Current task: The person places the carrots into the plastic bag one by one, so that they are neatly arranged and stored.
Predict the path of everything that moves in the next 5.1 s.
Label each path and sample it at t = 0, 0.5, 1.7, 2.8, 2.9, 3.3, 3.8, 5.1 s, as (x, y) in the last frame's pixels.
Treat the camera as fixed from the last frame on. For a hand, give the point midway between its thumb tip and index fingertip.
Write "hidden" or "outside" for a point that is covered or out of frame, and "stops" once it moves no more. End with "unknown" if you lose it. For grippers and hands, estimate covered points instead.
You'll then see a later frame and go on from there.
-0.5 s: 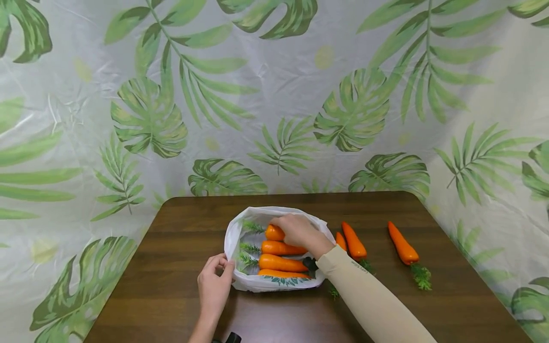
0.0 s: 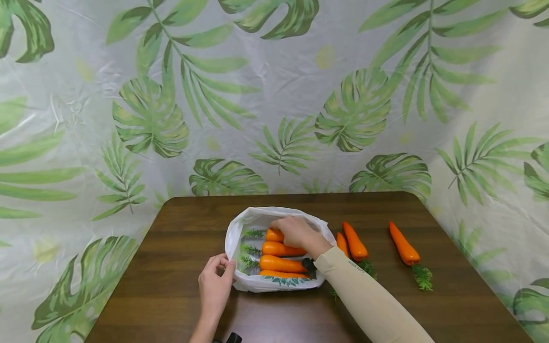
right hand: (281, 231) (275, 230) (334, 218) (394, 235) (395, 237) (398, 242) (401, 245) (402, 246)

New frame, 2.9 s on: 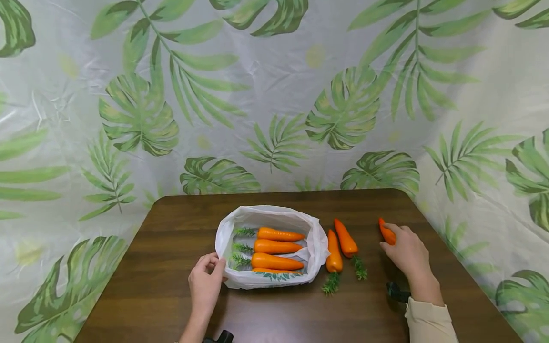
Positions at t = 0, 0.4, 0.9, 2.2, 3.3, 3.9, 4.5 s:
orange carrot with green top: (389, 233) (389, 235) (388, 235) (386, 236) (374, 225) (357, 214) (329, 206)
right hand: (384, 233) (387, 238) (390, 240) (390, 242) (378, 231) (362, 220) (336, 211)

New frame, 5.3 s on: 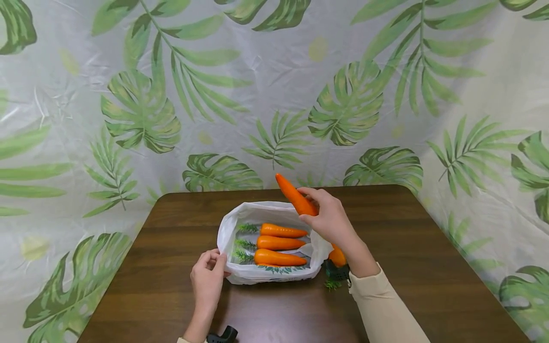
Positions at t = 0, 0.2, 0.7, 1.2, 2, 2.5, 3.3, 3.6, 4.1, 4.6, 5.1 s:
orange carrot with green top: (297, 198) (289, 198) (273, 208) (269, 221) (273, 230) (272, 232) (277, 233) stops
right hand: (302, 203) (294, 203) (278, 213) (278, 226) (287, 227) (286, 231) (298, 221) (312, 217) (341, 222) (351, 232) (353, 236)

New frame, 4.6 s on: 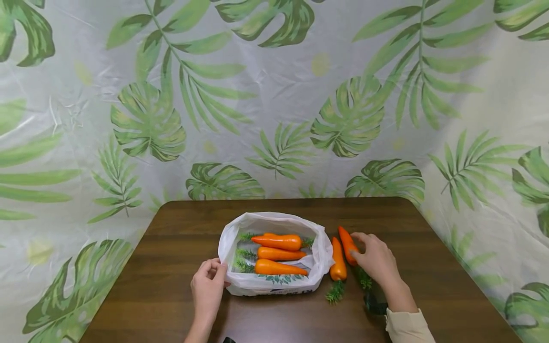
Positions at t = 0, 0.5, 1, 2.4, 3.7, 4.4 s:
orange carrot with green top: (348, 246) (351, 245) (353, 244) (355, 240) (342, 222) (328, 215)
right hand: (353, 242) (355, 246) (358, 248) (361, 245) (349, 229) (336, 224)

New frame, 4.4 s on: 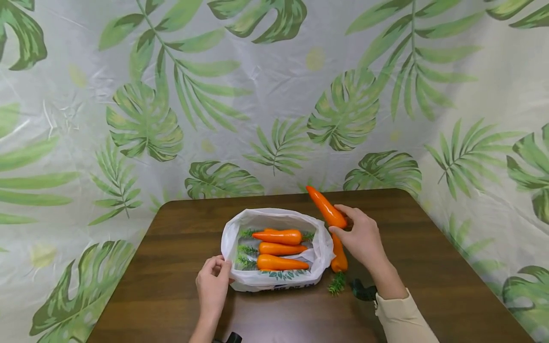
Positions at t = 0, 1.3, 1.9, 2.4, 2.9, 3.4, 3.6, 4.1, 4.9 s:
orange carrot with green top: (327, 209) (278, 224) (272, 246) (278, 249) stops
right hand: (335, 217) (285, 233) (286, 249) (295, 249) (297, 250) (297, 247) (300, 244) (325, 238) (337, 245)

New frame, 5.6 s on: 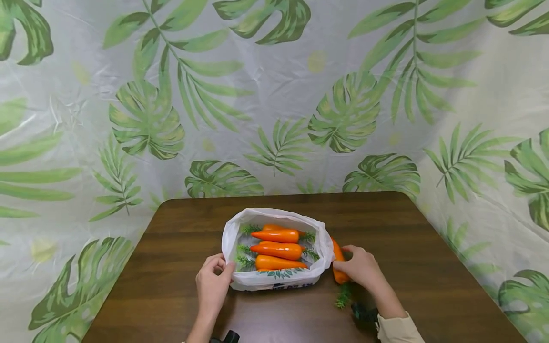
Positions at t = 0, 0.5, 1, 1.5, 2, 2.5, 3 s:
orange carrot with green top: (340, 262) (346, 239) (322, 218) (288, 224) (271, 251) (268, 261) (270, 264)
right hand: (341, 254) (350, 239) (327, 222) (296, 230) (284, 255) (281, 261) (284, 267)

